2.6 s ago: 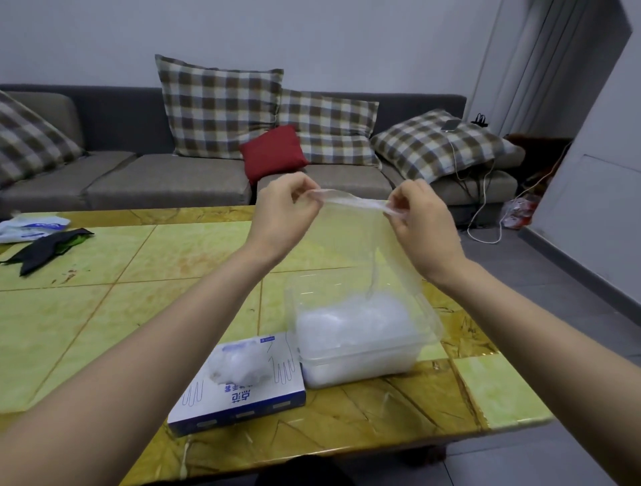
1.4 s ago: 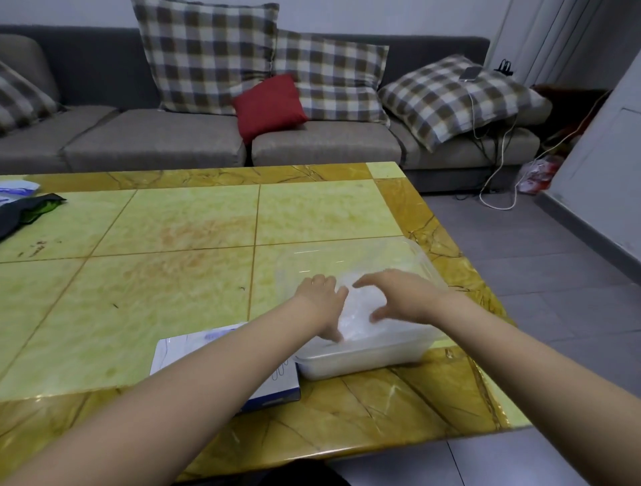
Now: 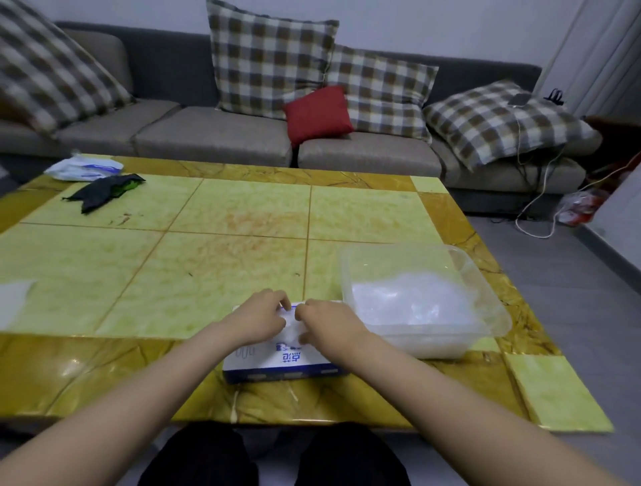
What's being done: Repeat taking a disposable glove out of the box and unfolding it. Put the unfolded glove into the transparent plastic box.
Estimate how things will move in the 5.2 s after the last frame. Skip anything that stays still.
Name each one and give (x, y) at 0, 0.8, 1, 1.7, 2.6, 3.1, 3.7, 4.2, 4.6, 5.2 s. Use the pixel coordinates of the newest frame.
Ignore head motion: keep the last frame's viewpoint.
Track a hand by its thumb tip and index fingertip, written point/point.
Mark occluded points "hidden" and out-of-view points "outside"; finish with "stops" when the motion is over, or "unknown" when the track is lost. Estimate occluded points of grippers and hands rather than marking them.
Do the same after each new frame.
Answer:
white and blue glove carton: (283, 349) (283, 349) (283, 349) (283, 349) (296, 357) stops
clear disposable glove: hidden (283, 329) (280, 328) (267, 333) (312, 284) (337, 305) (364, 295) (437, 218) (415, 267) (410, 295)
left hand: (278, 315)/(287, 307) (266, 309)/(270, 312) (257, 304)/(263, 313) (267, 336)/(265, 321) (284, 349)/(287, 315) (334, 277)/(343, 281) (339, 249)/(340, 236) (389, 169)/(399, 170) (370, 288)/(385, 287) (394, 299)/(390, 278)
right hand: (303, 328)/(300, 311) (314, 334)/(299, 324) (313, 334)/(300, 317) (277, 325)/(283, 329) (350, 232)/(345, 241) (336, 255)/(348, 256) (399, 277)/(411, 277) (509, 177)/(485, 179) (465, 283)/(437, 289) (415, 280)/(410, 268)

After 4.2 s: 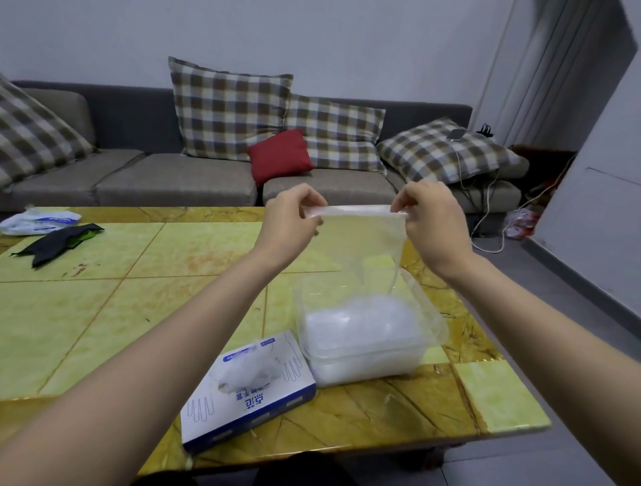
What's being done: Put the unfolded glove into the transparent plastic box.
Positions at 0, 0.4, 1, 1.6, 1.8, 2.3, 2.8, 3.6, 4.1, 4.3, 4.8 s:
clear disposable glove: (361, 246) (357, 290) (357, 316) (353, 336) (352, 330) hidden hidden hidden hidden hidden hidden
left hand: (316, 207)/(324, 207) (318, 314)/(333, 311) (344, 323)/(340, 303) (313, 353)/(345, 322) (327, 330)/(337, 309) (253, 321)/(256, 321) (236, 354)/(238, 358) (247, 376)/(241, 353) (247, 382)/(240, 359) (245, 378)/(239, 354) (253, 380)/(241, 360)
right hand: (415, 206)/(396, 209) (403, 300)/(380, 308) (358, 302)/(355, 291) (384, 345)/(356, 317) (370, 334)/(358, 306) (273, 329)/(257, 317) (265, 357)/(260, 355) (263, 352)/(259, 345) (269, 319)/(256, 315) (240, 356)/(245, 344) (275, 325)/(274, 331)

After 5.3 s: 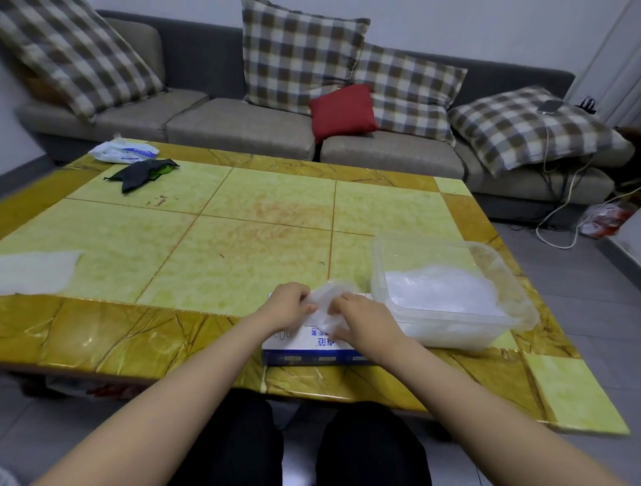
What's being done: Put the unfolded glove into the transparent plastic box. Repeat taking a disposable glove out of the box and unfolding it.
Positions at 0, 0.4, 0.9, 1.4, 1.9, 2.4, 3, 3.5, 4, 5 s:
white and blue glove carton: (317, 338) (321, 336) (324, 338) (317, 337) (315, 339) (327, 334) (334, 333) stops
clear disposable glove: (327, 303) (326, 298) (327, 305) (328, 297) (320, 303) (335, 287) (350, 298) (414, 287) (436, 252) (464, 269)
left hand: (316, 302)/(301, 306) (318, 311)/(323, 308) (330, 329)/(320, 308) (320, 294)/(314, 312) (318, 325)/(318, 299) (318, 328)/(316, 300) (339, 284)/(346, 277) (399, 256)/(395, 253) (460, 225)/(456, 225) (454, 238)/(458, 242)
right hand: (328, 326)/(329, 309) (339, 303)/(331, 294) (342, 288)/(339, 286) (323, 309)/(328, 292) (321, 307)/(315, 298) (356, 254)/(354, 257) (382, 253)/(386, 260) (431, 241)/(435, 248) (430, 239)/(455, 201) (505, 240)/(477, 226)

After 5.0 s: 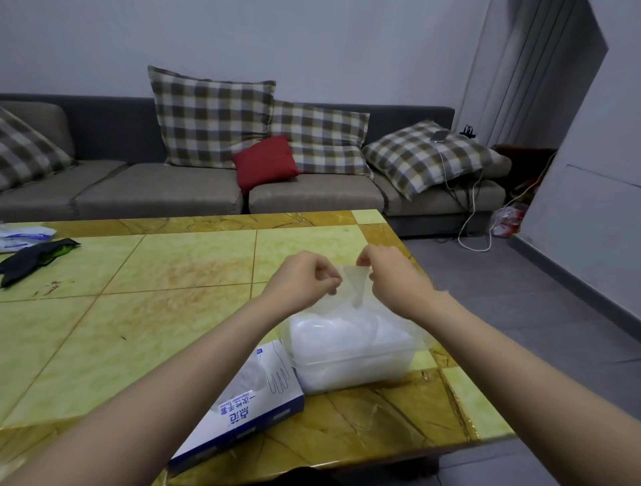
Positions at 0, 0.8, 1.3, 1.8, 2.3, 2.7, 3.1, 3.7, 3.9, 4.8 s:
clear disposable glove: (351, 306) (355, 282) (354, 303) (334, 326) (344, 281) (333, 323) (334, 327) (332, 355) (332, 350) hidden
left hand: (337, 277)/(340, 281) (328, 244)/(329, 250) (306, 315)/(322, 323) (299, 302)/(308, 307) (308, 279)/(318, 275) (273, 333)/(291, 335) (312, 323)/(315, 311) (291, 371)/(322, 334) (307, 365)/(318, 337) (193, 394)/(204, 364)
right hand: (383, 270)/(359, 261) (403, 247)/(380, 240) (383, 322)/(359, 322) (349, 342)/(342, 320) (367, 303)/(358, 304) (323, 352)/(349, 371) (337, 330)/(327, 316) (363, 366)/(335, 334) (362, 338)/(334, 329) (218, 379)/(218, 365)

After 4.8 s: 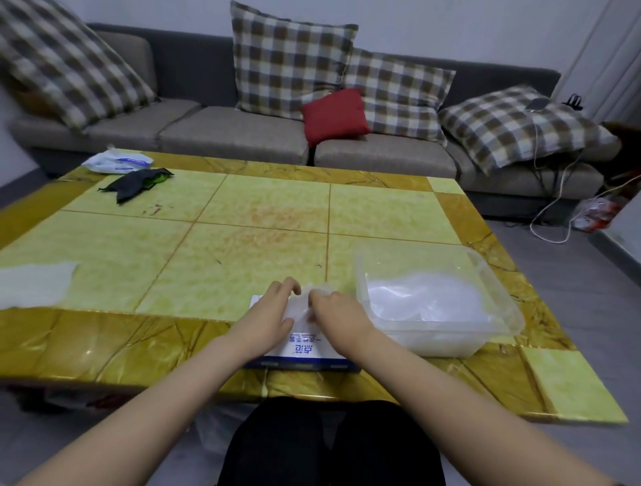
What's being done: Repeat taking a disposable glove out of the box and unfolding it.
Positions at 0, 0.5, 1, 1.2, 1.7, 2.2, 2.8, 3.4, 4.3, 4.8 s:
white and blue glove carton: (303, 339) (303, 339) (303, 339) (303, 339) (303, 339) (303, 339) (326, 334) (325, 342) (317, 339) (317, 339)
clear disposable glove: hidden (302, 307) (301, 307) (303, 307) (312, 313) (326, 302) (343, 305) (339, 311) (403, 302) (456, 240)
left hand: (292, 318)/(301, 295) (293, 317)/(290, 313) (293, 301)/(291, 311) (298, 312)/(298, 316) (303, 294)/(308, 309) (338, 306)/(331, 305) (332, 331)/(321, 313) (346, 338)/(330, 315) (405, 263)/(404, 231) (431, 184)/(429, 182)
right hand: (313, 310)/(313, 299) (315, 301)/(316, 300) (299, 313)/(306, 301) (307, 304)/(313, 307) (322, 308)/(325, 297) (341, 307)/(337, 316) (372, 282)/(363, 289) (363, 310)/(354, 319) (397, 248)/(407, 265) (509, 201)/(497, 195)

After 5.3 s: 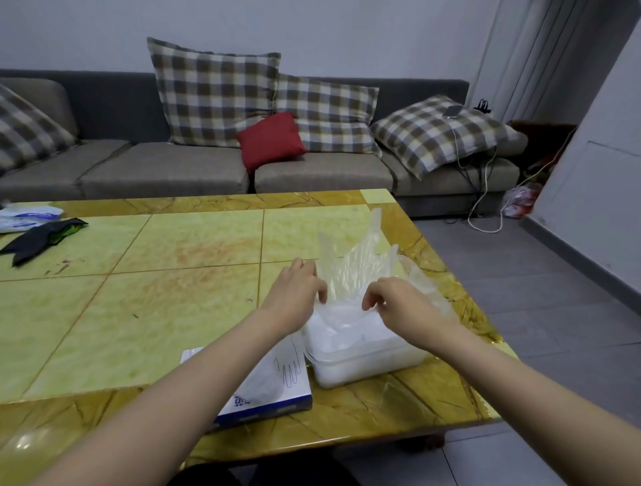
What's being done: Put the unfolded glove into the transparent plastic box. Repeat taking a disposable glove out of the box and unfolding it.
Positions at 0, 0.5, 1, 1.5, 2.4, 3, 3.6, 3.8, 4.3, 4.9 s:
white and blue glove carton: (255, 386) (255, 386) (255, 386) (255, 386) (255, 386) (255, 386) (255, 386) (254, 388) (253, 385) (240, 385)
clear disposable glove: (356, 276) (361, 310) (357, 326) (358, 325) hidden hidden hidden hidden hidden hidden
clear disposable glove: hidden hidden hidden hidden (244, 353) (241, 346) (249, 356) (251, 353) (262, 339) (290, 298)
left hand: (313, 287)/(329, 291) (342, 330)/(347, 310) (326, 351)/(341, 310) (347, 330)/(346, 316) (236, 355)/(235, 339) (229, 332)/(226, 341) (254, 340)/(247, 344) (249, 368)/(242, 346) (249, 373)/(249, 347) (281, 330)/(269, 287)
right hand: (384, 298)/(363, 305) (354, 325)/(350, 324) (388, 334)/(359, 305) (364, 321)/(356, 299) (251, 379)/(255, 354) (266, 359)/(252, 353) (256, 343)/(255, 356) (257, 335)/(259, 343) (300, 293)/(290, 310) (336, 270)/(329, 289)

